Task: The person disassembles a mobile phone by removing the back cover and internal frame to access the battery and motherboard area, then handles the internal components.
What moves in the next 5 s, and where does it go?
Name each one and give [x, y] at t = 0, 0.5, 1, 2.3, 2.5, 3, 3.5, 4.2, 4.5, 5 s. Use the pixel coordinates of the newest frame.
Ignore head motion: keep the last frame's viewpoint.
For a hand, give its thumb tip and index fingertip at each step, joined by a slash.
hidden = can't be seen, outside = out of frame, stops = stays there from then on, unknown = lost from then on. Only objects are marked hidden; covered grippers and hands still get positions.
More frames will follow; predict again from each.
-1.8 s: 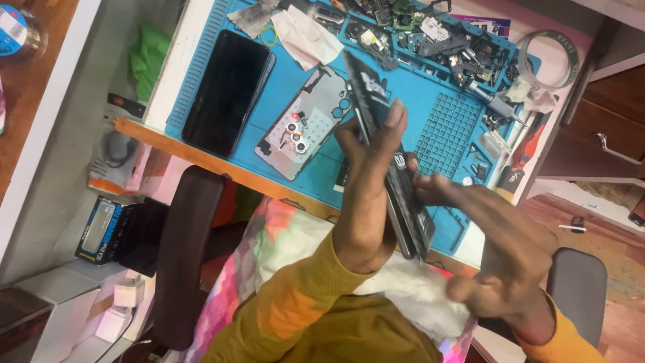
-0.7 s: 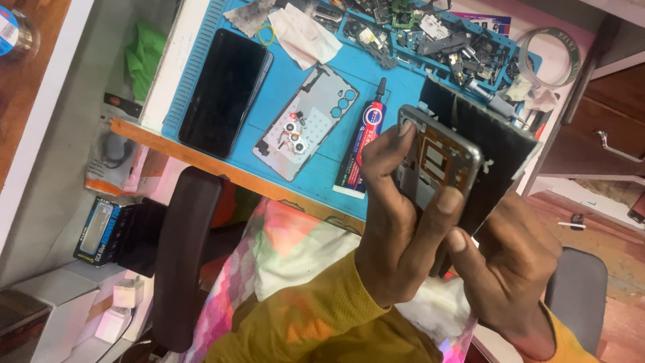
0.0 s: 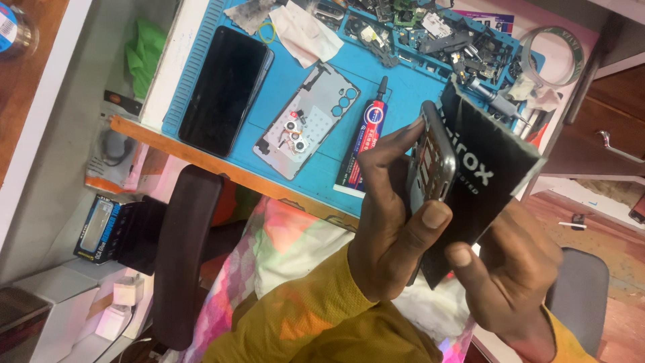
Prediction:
silver-edged phone with exposed back: [431, 182] [445, 202] [477, 260] [480, 256] [481, 258] [421, 222] [403, 162] [434, 159] [442, 157] [409, 156]
black Zirox OLED screen packet: [482, 176] [490, 196] [513, 288] [529, 305] [528, 307] [409, 256] [377, 179] [414, 150] [426, 148] [408, 153]
left hand: [438, 213]/[407, 135] [473, 293]/[433, 171] [460, 268]/[494, 244] [477, 283]/[514, 263] [484, 288]/[519, 253] [322, 220]/[431, 122] [415, 173]/[404, 157] [430, 161]/[434, 131] [422, 155]/[399, 100] [284, 133]/[277, 103]
right hand: [451, 239]/[459, 199] [447, 224]/[486, 198] [445, 247]/[462, 192] [482, 252]/[454, 215] [493, 237]/[459, 206] [453, 226]/[469, 194] [432, 217]/[437, 180] [450, 185]/[445, 144] [460, 172]/[454, 151] [423, 173]/[443, 145]

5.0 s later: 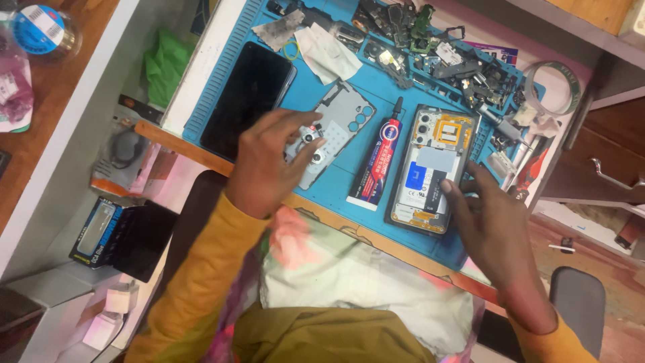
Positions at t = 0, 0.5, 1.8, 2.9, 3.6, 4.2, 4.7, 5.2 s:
silver-edged phone with exposed back: [431, 171] [424, 169] [440, 167] [487, 180] [370, 184] [369, 197] [365, 189] [410, 197]
small thin black pry tool: hidden hidden hidden hidden hidden [498, 165] [458, 205] hidden
left hand: [319, 144]/[317, 115] [302, 145]/[297, 126] [301, 142]/[296, 134] [436, 189]/[433, 147] [357, 156]/[372, 149] [372, 184]/[384, 175] [364, 173]/[375, 165] [360, 166]/[386, 146]
right hand: [445, 188]/[463, 163] [416, 199]/[434, 158] [414, 204]/[463, 147] [499, 189]/[508, 163] [508, 168]/[511, 157] [503, 176]/[512, 172] [500, 186]/[468, 198] [466, 238]/[522, 228]

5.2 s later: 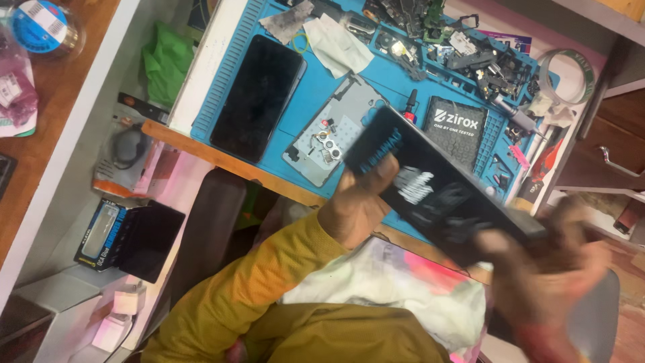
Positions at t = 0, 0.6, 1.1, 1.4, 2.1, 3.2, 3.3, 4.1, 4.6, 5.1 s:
silver-edged phone with exposed back: [433, 192] [450, 202] [383, 147] [380, 147] [374, 150] [370, 151] [370, 152] [366, 159] stops
left hand: [388, 161]/[409, 140] [455, 251]/[446, 172] [413, 202]/[398, 139] [410, 180]/[393, 128] [411, 175]/[390, 145] [413, 172]/[392, 142] [416, 174]/[393, 144] [419, 179]/[393, 153] [411, 172]/[380, 141] [411, 175]/[385, 145]
right hand: [488, 232]/[546, 221] [495, 155]/[518, 155] [475, 207]/[438, 183] [445, 225]/[443, 206] [437, 224]/[444, 212] [433, 225]/[443, 219] [428, 225]/[441, 220] [426, 215]/[436, 208] [437, 223]/[442, 206] [434, 226]/[437, 212]

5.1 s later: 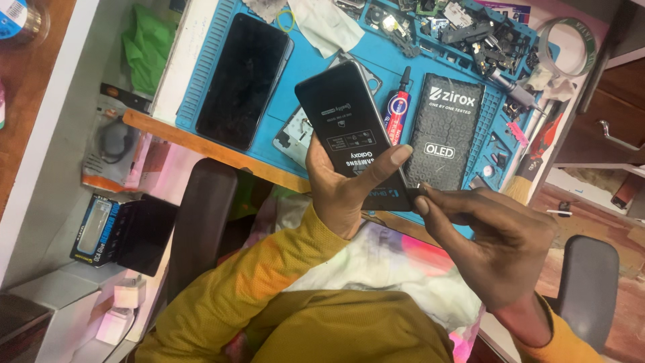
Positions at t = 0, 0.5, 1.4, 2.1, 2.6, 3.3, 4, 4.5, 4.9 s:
silver-edged phone with exposed back: [355, 137] [352, 140] [356, 144] [359, 143] [361, 140] [364, 143] [371, 156] [376, 162] [387, 176]
small thin black pry tool: [414, 194] [416, 195] [418, 199] [416, 202] [420, 194] [417, 190] [422, 189] [433, 196] [434, 188]
left hand: [402, 155]/[374, 125] [406, 157]/[375, 131] [411, 165]/[387, 140] [407, 164]/[384, 135] [407, 162]/[385, 123] [414, 168]/[390, 126] [413, 173]/[394, 137] [410, 175]/[397, 146] [416, 184]/[411, 158]
right hand: [427, 208]/[430, 194] [421, 207]/[431, 200] [427, 209]/[429, 194] [428, 212]/[432, 197] [430, 203]/[440, 189] [422, 199]/[436, 189] [430, 193]/[440, 189] [432, 190]/[451, 186] [434, 194]/[451, 195]

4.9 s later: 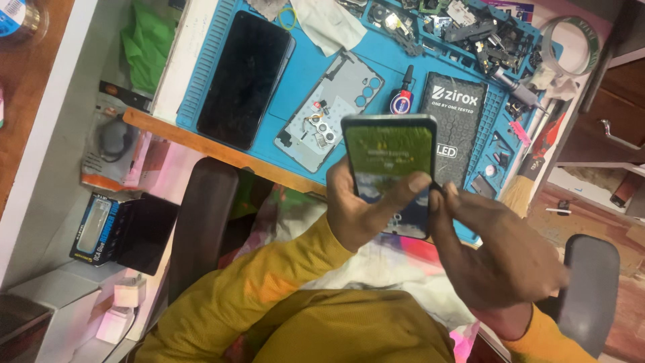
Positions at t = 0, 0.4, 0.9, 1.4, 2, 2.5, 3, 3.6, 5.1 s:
silver-edged phone with exposed back: [390, 176] [396, 184] [409, 189] [411, 193] [405, 189] [409, 206] [420, 214] [427, 221] [436, 241]
small thin black pry tool: [436, 189] [447, 190] [458, 190] [459, 195] [452, 199] [460, 200] [486, 216] [490, 230] [491, 244]
left hand: [418, 184]/[413, 158] [426, 199]/[424, 171] [432, 207]/[434, 176] [432, 213]/[438, 182] [423, 209]/[423, 165] [428, 214]/[420, 159] [440, 242]/[429, 185] [433, 253]/[416, 208] [426, 262]/[412, 235]
right hand: [436, 194]/[454, 195] [448, 196]/[463, 185] [455, 192]/[472, 196] [447, 213]/[470, 198] [473, 199]/[480, 197] [475, 201]/[488, 189] [509, 218]/[528, 201] [499, 219]/[511, 205] [518, 297]/[505, 247]

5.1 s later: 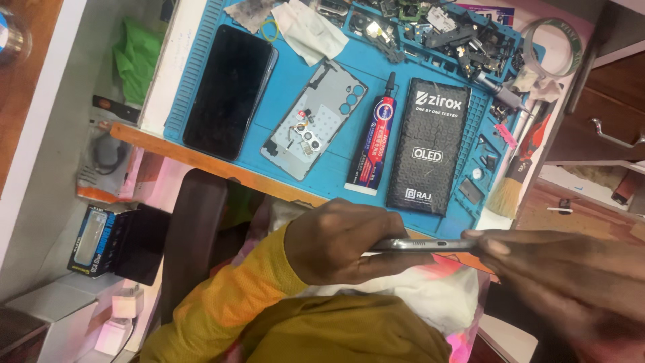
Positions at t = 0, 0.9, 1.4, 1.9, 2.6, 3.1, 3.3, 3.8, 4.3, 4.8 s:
silver-edged phone with exposed back: [421, 245] [414, 240] [411, 245] [415, 239] [415, 243] [411, 254] [406, 251] [411, 252] [414, 253] [419, 247]
small thin black pry tool: [476, 246] [469, 249] [465, 249] hidden hidden hidden [460, 253] [458, 259] [460, 260] hidden
left hand: [412, 266]/[397, 240] [410, 271]/[397, 227] [404, 275]/[390, 234] [405, 266]/[392, 234] [407, 272]/[401, 231] [402, 293]/[399, 239] [402, 287]/[397, 233] [408, 288]/[406, 231] [408, 287]/[409, 229] [412, 279]/[416, 223]
right hand: [504, 299]/[489, 249] [499, 262]/[492, 237] [496, 288]/[485, 250] [499, 316]/[493, 255] [474, 265]/[455, 217] [503, 261]/[496, 250] [489, 268]/[480, 248] [467, 278]/[458, 241] [471, 285]/[466, 250] [478, 301]/[468, 257]

